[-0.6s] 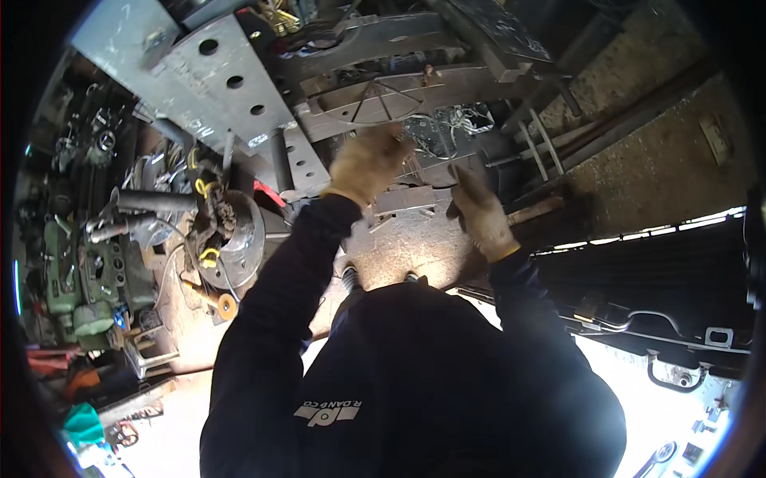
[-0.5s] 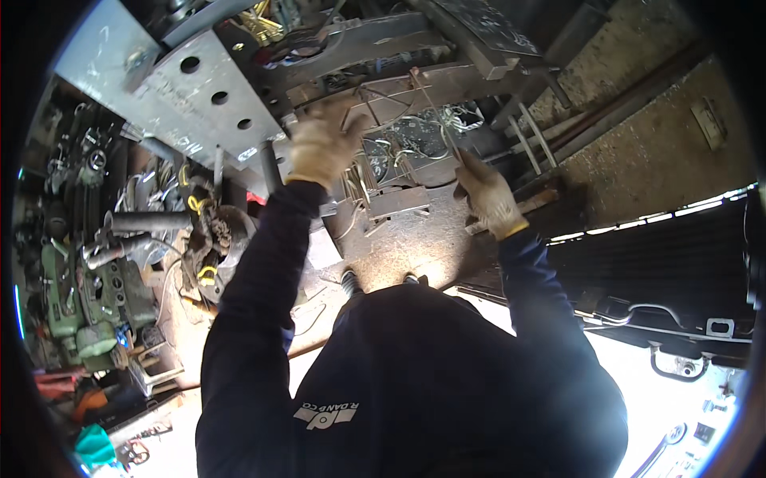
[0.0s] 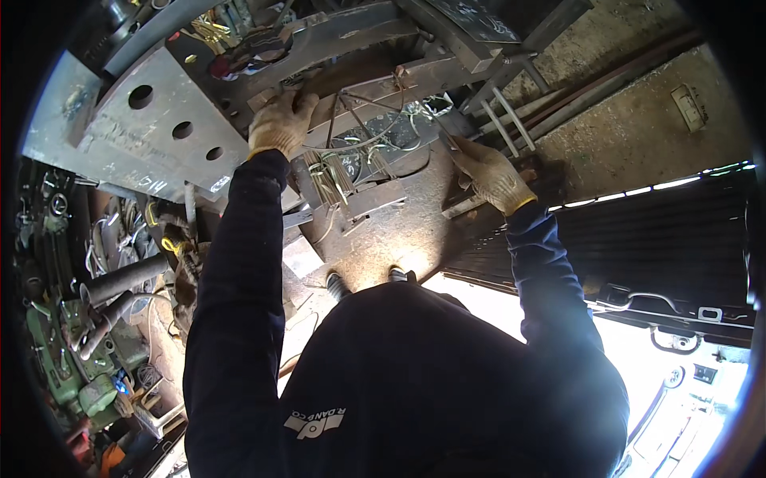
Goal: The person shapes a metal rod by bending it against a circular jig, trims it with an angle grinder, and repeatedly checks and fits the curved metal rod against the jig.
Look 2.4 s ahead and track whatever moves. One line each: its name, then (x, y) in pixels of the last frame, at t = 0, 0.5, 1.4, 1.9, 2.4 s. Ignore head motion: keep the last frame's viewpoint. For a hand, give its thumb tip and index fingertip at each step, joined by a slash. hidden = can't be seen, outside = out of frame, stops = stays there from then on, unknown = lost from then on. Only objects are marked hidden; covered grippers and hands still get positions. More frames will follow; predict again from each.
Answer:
thin metal rod: (429, 112) (431, 116) (428, 129) (402, 119) (407, 105)
right hand: (459, 160)/(453, 145) (458, 163)/(450, 149) (461, 152)/(430, 154) (384, 156)/(371, 153) (405, 141)/(390, 156)

